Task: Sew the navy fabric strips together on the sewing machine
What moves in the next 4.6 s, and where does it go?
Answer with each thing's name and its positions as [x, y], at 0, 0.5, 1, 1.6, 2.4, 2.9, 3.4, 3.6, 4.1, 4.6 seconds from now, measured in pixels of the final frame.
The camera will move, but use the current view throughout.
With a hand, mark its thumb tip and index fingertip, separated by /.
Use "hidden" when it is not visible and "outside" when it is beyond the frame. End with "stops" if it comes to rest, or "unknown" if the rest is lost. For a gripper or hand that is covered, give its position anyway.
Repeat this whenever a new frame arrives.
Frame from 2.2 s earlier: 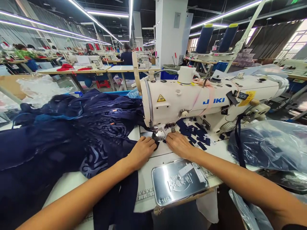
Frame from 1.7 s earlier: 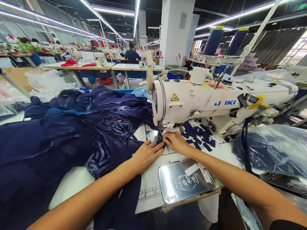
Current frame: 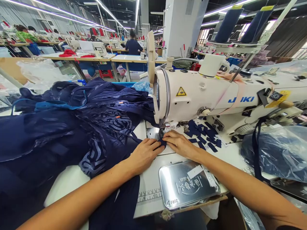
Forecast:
navy fabric garment piece: [128, 185] [127, 187] [128, 181] [135, 185] [136, 182] [134, 176] stops
left hand: [156, 152]/[164, 149] [159, 153]/[164, 148] [148, 148]/[154, 145] [158, 146]/[163, 147] [159, 144]/[162, 145] [153, 142]/[159, 143] [157, 142]/[162, 139] [156, 142]/[163, 141] [153, 145]/[162, 142] [152, 144]/[162, 140]
right hand: [167, 142]/[161, 142] [167, 143]/[162, 143] [171, 141]/[165, 140] [173, 138]/[163, 136] [172, 136]/[163, 133] [168, 139]/[165, 136] [170, 140]/[164, 141] [170, 141]/[164, 142] [169, 142]/[165, 144] [167, 142]/[165, 143]

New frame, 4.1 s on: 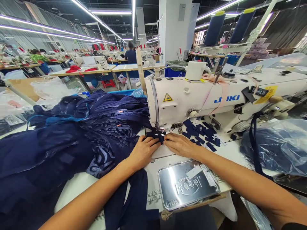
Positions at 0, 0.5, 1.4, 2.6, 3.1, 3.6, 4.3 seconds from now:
navy fabric garment piece: [134, 181] [135, 180] [135, 171] [138, 167] [141, 165] [140, 179] [148, 175]
left hand: [152, 148]/[161, 145] [151, 148]/[161, 143] [150, 140]/[159, 136] [152, 137]/[156, 132] [153, 134]/[156, 131] [138, 167]/[146, 165] [142, 179]/[146, 190]
right hand: [167, 144]/[164, 146] [165, 144]/[163, 146] [165, 133]/[163, 134] [165, 135]/[165, 136] [166, 134]/[164, 134] [169, 136]/[165, 136] [183, 134]/[183, 135]

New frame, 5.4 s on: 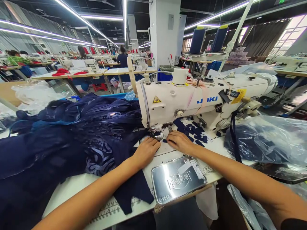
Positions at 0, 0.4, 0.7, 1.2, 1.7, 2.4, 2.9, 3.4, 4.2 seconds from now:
navy fabric garment piece: [132, 180] [128, 189] [129, 189] [128, 189] [129, 185] [133, 183] [133, 180] [130, 172] [130, 178]
left hand: [156, 148]/[158, 149] [153, 160]/[159, 153] [155, 157]/[159, 154] [155, 157]/[159, 154] [153, 153]/[155, 152] [153, 150]/[156, 147] [154, 146]/[156, 145] [142, 145]/[149, 146] [144, 152]/[154, 145]
right hand: [168, 141]/[168, 143] [160, 141]/[160, 144] [161, 142]/[161, 144] [162, 144]/[160, 147] [162, 143]/[156, 142] [165, 139]/[155, 139] [163, 137]/[155, 137] [158, 144]/[155, 142] [159, 145]/[156, 146]

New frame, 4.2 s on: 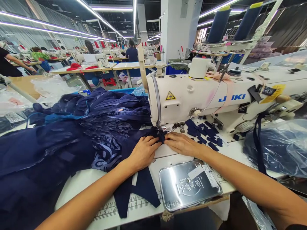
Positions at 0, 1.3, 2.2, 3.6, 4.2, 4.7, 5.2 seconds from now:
navy fabric garment piece: [137, 176] [139, 161] [141, 160] [144, 156] [146, 160] [149, 156] [145, 152]
left hand: [151, 151]/[162, 144] [151, 139]/[160, 136] [152, 137]/[155, 132] [153, 134]/[155, 130] [144, 160]/[149, 159] [162, 148]/[160, 150] [149, 168]/[155, 159]
right hand: [168, 145]/[164, 145] [167, 136]/[164, 134] unknown

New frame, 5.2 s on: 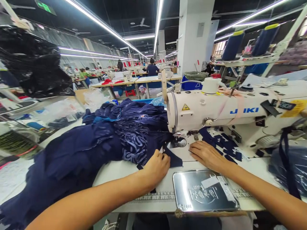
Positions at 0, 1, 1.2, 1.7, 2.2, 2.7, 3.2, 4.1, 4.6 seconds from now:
left hand: [164, 168]/[169, 161] [171, 158]/[178, 156] [170, 158]/[179, 155] [171, 158]/[179, 157] [170, 157]/[178, 158] [171, 158]/[178, 157] [173, 159]/[178, 157] [172, 158]/[178, 157] [173, 155]/[178, 157]
right hand: [190, 153]/[190, 154] [184, 146]/[186, 145] [183, 148]/[186, 148] [180, 146]/[180, 148] [179, 145]/[180, 147] [181, 149]/[176, 149] [181, 149]/[176, 149] [189, 144]/[187, 144] [187, 142]/[187, 143]

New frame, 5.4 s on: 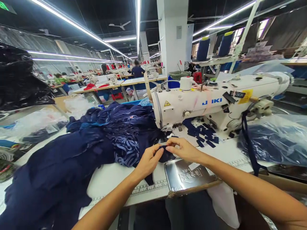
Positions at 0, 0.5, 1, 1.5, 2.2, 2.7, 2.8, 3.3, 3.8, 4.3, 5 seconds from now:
pile of small navy fabric strips: [202, 133] [202, 133] [202, 133] [202, 133] [202, 133] [202, 133] [202, 133] [202, 133] [198, 127] [195, 130] [195, 130]
left hand: [164, 149]/[166, 155] [160, 148]/[162, 155] [159, 145]/[161, 150] [161, 146]/[162, 147] [161, 150]/[163, 156] [164, 150]/[162, 155] [165, 150]/[164, 155] [161, 145]/[160, 148] stops
right hand: [166, 149]/[167, 150] [161, 149]/[166, 154] [160, 145]/[165, 150] [163, 142]/[166, 144] [165, 150]/[166, 153] [164, 148]/[165, 154] [166, 148]/[168, 152] [214, 140]/[210, 143] [205, 137]/[196, 131] [196, 132]/[196, 131] [194, 135]/[196, 135]

